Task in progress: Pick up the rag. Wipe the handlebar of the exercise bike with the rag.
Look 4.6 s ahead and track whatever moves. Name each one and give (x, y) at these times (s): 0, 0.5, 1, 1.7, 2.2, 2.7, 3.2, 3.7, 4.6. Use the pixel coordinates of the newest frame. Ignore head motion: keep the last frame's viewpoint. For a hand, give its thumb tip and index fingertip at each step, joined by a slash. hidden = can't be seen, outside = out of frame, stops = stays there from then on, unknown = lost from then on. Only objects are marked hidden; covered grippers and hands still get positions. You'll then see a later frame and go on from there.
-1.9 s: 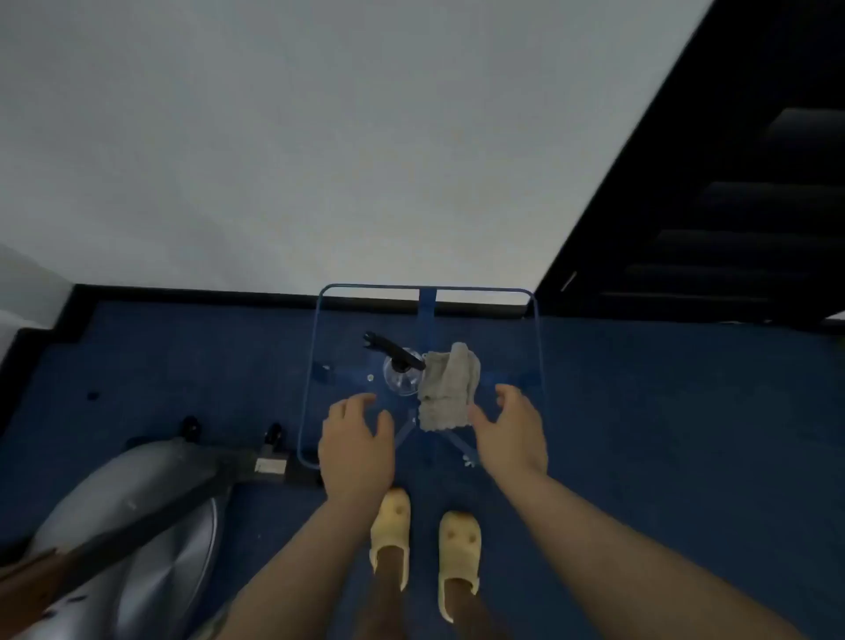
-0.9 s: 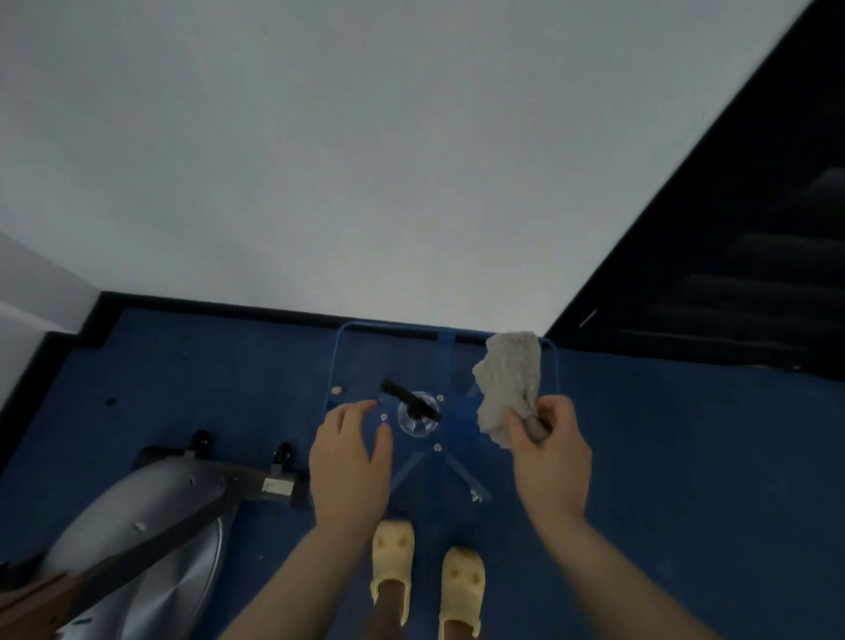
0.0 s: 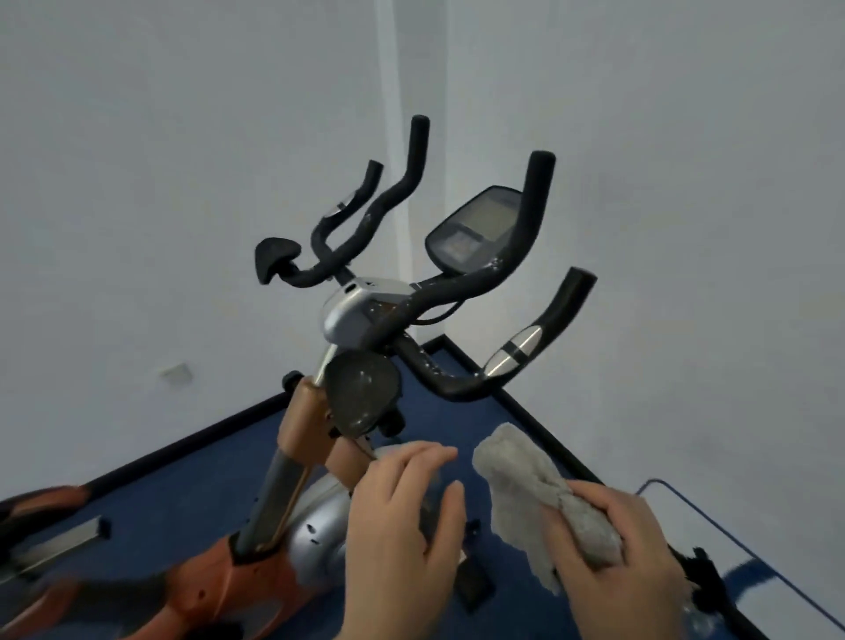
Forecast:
gray cloth rag: (539, 504) (405, 406) (364, 357) (375, 379) (376, 381) (364, 366) (362, 378) stops
left hand: (459, 486)/(462, 454) (298, 372)/(311, 353) (324, 364)/(336, 348) (321, 369)/(332, 349) (317, 363)/(334, 345) (315, 361)/(334, 343) (326, 356)/(338, 345) (330, 357)/(335, 355) (329, 356)/(336, 353)
right hand: (542, 515)/(557, 496) (417, 407)/(430, 390) (343, 378)/(372, 384) (350, 391)/(368, 369) (382, 398)/(382, 369) (376, 354)/(371, 330) (354, 388)/(364, 360) (359, 368)/(365, 356) (353, 369)/(364, 365)

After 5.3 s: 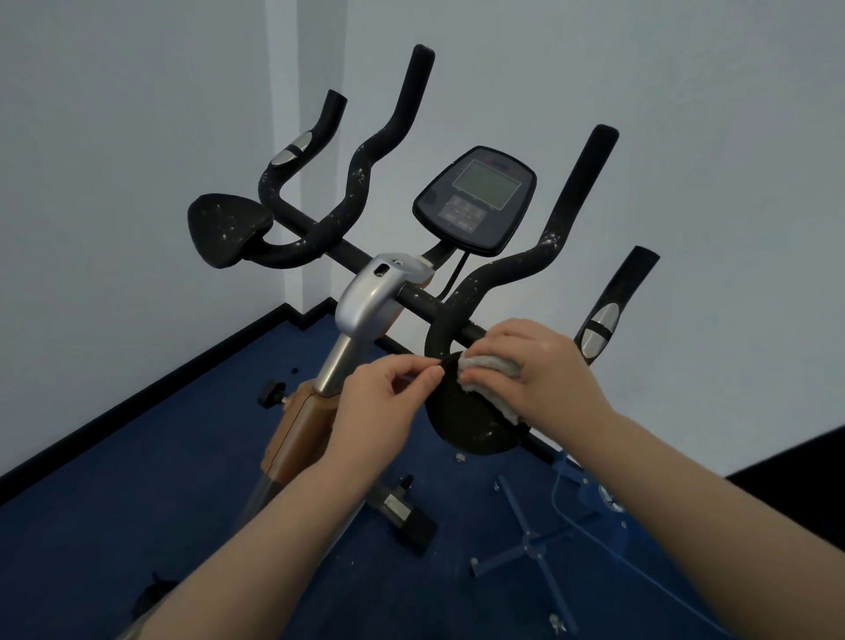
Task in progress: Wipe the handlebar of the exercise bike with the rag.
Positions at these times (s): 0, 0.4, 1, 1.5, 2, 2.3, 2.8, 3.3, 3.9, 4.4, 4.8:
gray cloth rag: (488, 375) (503, 396) (503, 389) (477, 419) (468, 375) (484, 373) (486, 425) (550, 394) (529, 328) (497, 331) (525, 344)
left hand: (437, 370)/(447, 363) (438, 369)/(448, 350) (436, 369)/(447, 347) (430, 379)/(441, 357) (417, 373)/(434, 355) (430, 375)/(443, 359) (439, 382)/(444, 361) (450, 381)/(454, 356) (486, 342)/(469, 338) (484, 346)/(472, 346) (475, 350)/(472, 344)
right hand: (462, 375)/(466, 361) (488, 389)/(481, 378) (493, 372)/(489, 376) (459, 404)/(456, 402) (449, 368)/(449, 353) (456, 384)/(452, 372) (463, 443)/(455, 431) (505, 382)/(502, 367) (518, 313)/(506, 303) (484, 320)/(478, 320) (516, 341)/(511, 351)

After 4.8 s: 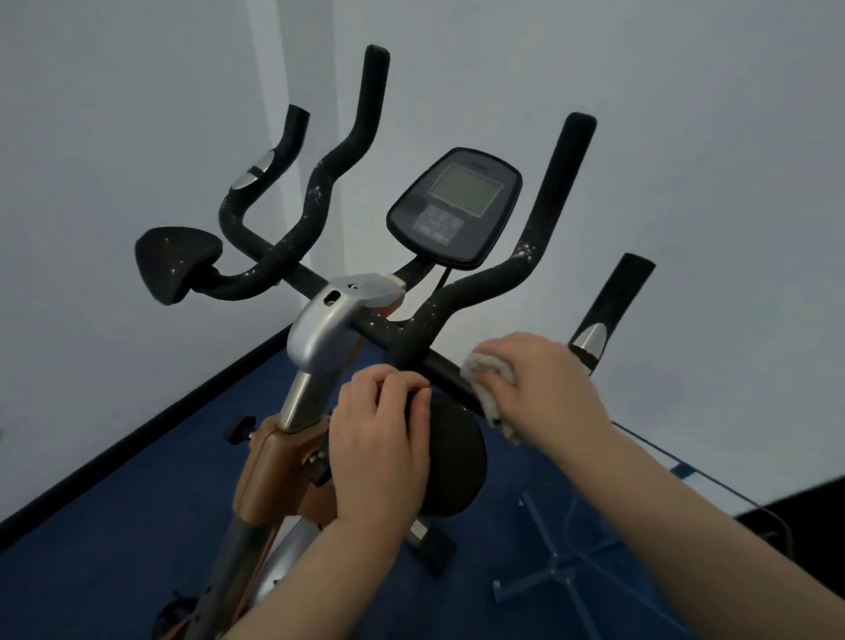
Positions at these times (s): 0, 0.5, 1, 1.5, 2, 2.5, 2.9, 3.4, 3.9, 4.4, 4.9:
gray cloth rag: (487, 379) (518, 391) (469, 371) (445, 428) (498, 375) (539, 374) (613, 360) (607, 335) (597, 271) (706, 277) (599, 386)
left hand: (420, 391)/(420, 382) (405, 370)/(405, 355) (395, 373)/(405, 359) (385, 375)/(402, 356) (387, 379)/(402, 358) (404, 378)/(417, 365) (521, 365)/(543, 350) (569, 371)/(547, 380) (572, 394)/(546, 380) (579, 391)/(554, 382) (545, 371)/(547, 361)
right hand: (477, 375)/(472, 386) (500, 375)/(488, 373) (448, 354)/(444, 348) (438, 429)/(422, 410) (489, 352)/(481, 348) (526, 361)/(518, 360) (602, 341)/(600, 326) (598, 321)/(589, 314) (607, 262)/(611, 262) (679, 232)/(682, 223) (583, 374)/(589, 346)

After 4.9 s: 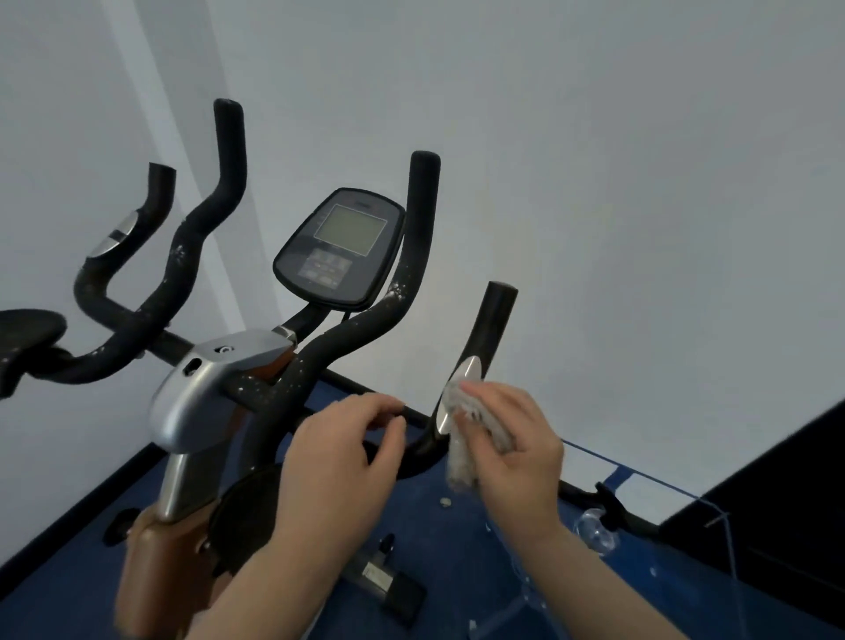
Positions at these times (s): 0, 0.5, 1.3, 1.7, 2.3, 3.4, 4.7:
gray cloth rag: (470, 425) (401, 465) (314, 402) (333, 345) (261, 454) (304, 367) (410, 293)
left hand: (406, 421)/(412, 408) (325, 430)/(338, 408) (250, 457)/(251, 453) (281, 469)/(251, 442) (289, 482)/(229, 467) (297, 405)/(289, 370) (336, 350)/(334, 317)
right hand: (455, 414)/(456, 385) (372, 455)/(362, 452) (300, 400)/(283, 367) (322, 332)/(306, 321) (261, 462)/(228, 472) (313, 368)/(292, 361) (403, 280)/(380, 285)

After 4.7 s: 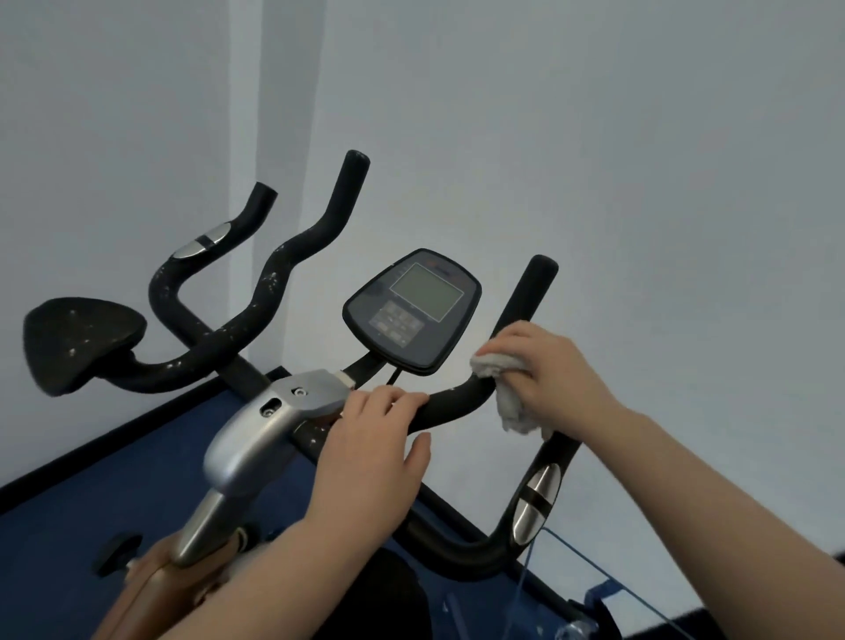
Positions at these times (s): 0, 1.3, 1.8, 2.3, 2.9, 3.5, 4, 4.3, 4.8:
gray cloth rag: (507, 387) (478, 419) (480, 388) (542, 401) (532, 311) (531, 404) (478, 417) (395, 467) (412, 450)
left hand: (428, 429)/(430, 392) (421, 429)/(418, 398) (423, 424)/(421, 398) (475, 388)/(468, 379) (475, 391)/(468, 381) (471, 392)/(466, 382) (380, 449)/(383, 411) (354, 481)/(363, 450) (338, 509)/(344, 481)
right hand: (502, 372)/(478, 370) (449, 384)/(440, 380) (468, 355)/(459, 351) (504, 362)/(498, 352) (531, 298)/(520, 286) (501, 352)/(496, 343) (461, 387)/(451, 375) (385, 431)/(373, 416) (392, 444)/(392, 410)

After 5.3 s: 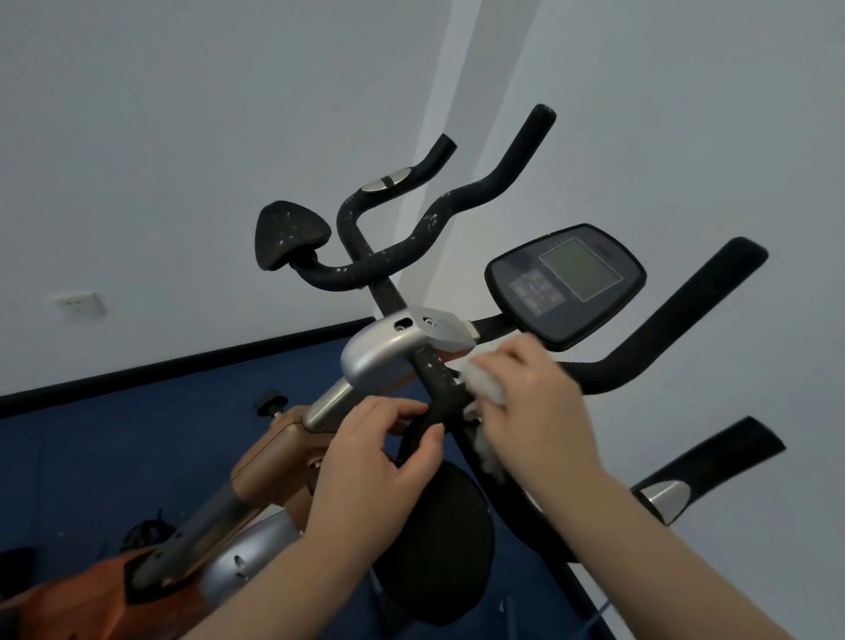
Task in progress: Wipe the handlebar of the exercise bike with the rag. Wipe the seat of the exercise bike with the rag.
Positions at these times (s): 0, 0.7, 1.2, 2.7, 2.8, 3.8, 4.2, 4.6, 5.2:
gray cloth rag: (482, 399) (460, 370) (447, 365) (548, 521) (543, 513) hidden hidden hidden hidden
left hand: (441, 435)/(439, 413) (437, 435)/(431, 418) (437, 435)/(431, 419) (394, 431)/(420, 426) (370, 451)/(384, 436) unknown
right hand: (479, 387)/(466, 368) (449, 357)/(436, 348) (426, 348)/(416, 330) (519, 509)/(507, 491) (519, 486)/(512, 463) unknown

